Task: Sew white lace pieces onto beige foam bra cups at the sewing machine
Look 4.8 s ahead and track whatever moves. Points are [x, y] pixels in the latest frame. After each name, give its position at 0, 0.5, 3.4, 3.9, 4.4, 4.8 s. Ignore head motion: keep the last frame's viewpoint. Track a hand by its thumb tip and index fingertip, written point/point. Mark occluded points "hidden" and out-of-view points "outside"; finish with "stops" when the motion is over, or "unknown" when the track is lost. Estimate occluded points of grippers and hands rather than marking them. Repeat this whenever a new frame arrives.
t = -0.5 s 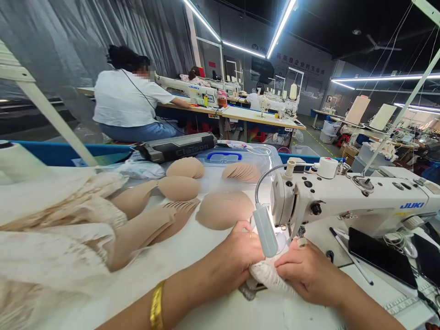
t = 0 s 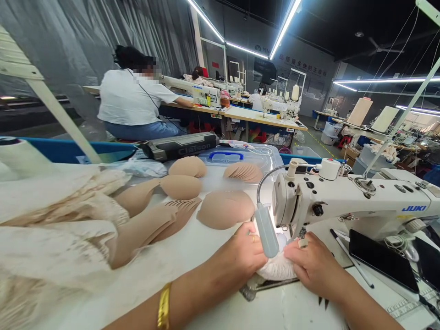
beige foam bra cup covered with white lace: [276, 266] [279, 256] [268, 247] [263, 243] [253, 229] [250, 224]
right hand: [299, 260]/[291, 270] [299, 248]/[293, 256] [293, 267]/[289, 279] [292, 260]/[285, 267] [292, 254]/[286, 259] [287, 267]/[283, 280]

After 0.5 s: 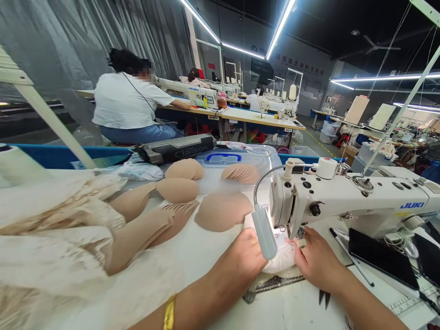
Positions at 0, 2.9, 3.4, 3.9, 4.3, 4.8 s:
beige foam bra cup covered with white lace: [278, 257] [267, 248] [262, 244] [252, 230] [249, 226] [249, 226]
sheer white lace piece: [144, 286] [144, 286] [144, 286] [144, 286] [144, 286] [206, 295]
left hand: [269, 249]/[282, 253] [261, 277]/[267, 286] unknown
right hand: [299, 247]/[293, 256] [294, 267]/[289, 280] [292, 260]/[286, 267] [292, 254]/[286, 259] [287, 267]/[283, 280] [288, 329]/outside

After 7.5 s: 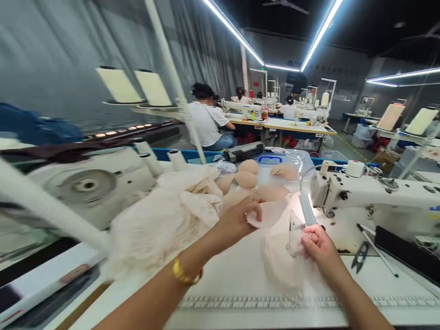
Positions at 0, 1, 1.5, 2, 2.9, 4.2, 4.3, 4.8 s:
sheer white lace piece: [285, 255] [295, 269] [282, 240] [299, 233] [303, 234] [300, 229] [301, 229] [282, 245]
beige foam bra cup: [268, 214] [275, 227] [278, 233] [293, 227] [297, 225] [296, 216] [296, 216] [280, 245]
left hand: [268, 224]/[261, 224] [301, 323]/[310, 271] [290, 268]/[284, 265] [297, 243]/[298, 254] unknown

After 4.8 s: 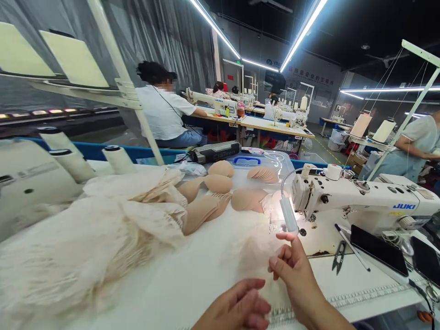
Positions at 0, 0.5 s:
sheer white lace piece: [260, 257] [269, 276]
beige foam bra cup: [258, 257] [276, 293]
left hand: [252, 284]/[259, 286] [268, 275]/[276, 263]
right hand: [268, 261]/[275, 240] [287, 284]/[283, 259]

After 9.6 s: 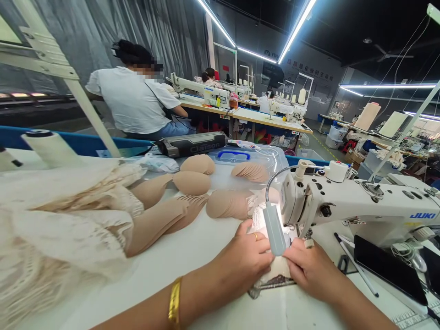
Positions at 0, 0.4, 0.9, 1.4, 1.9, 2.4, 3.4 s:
beige foam bra cup covered with white lace: [260, 200] [260, 200] [261, 195] [265, 193] [238, 170] [229, 254] [234, 250]
sheer white lace piece: [269, 246] [268, 241] [269, 225] [270, 221] [263, 220] [257, 249] [265, 247]
beige foam bra cup: [269, 247] [267, 237] [267, 224] [268, 221] [265, 227] [264, 234] [259, 234]
right hand: [293, 260]/[286, 269] [292, 253]/[285, 260] [292, 252]/[286, 258] [291, 251]/[283, 252] stops

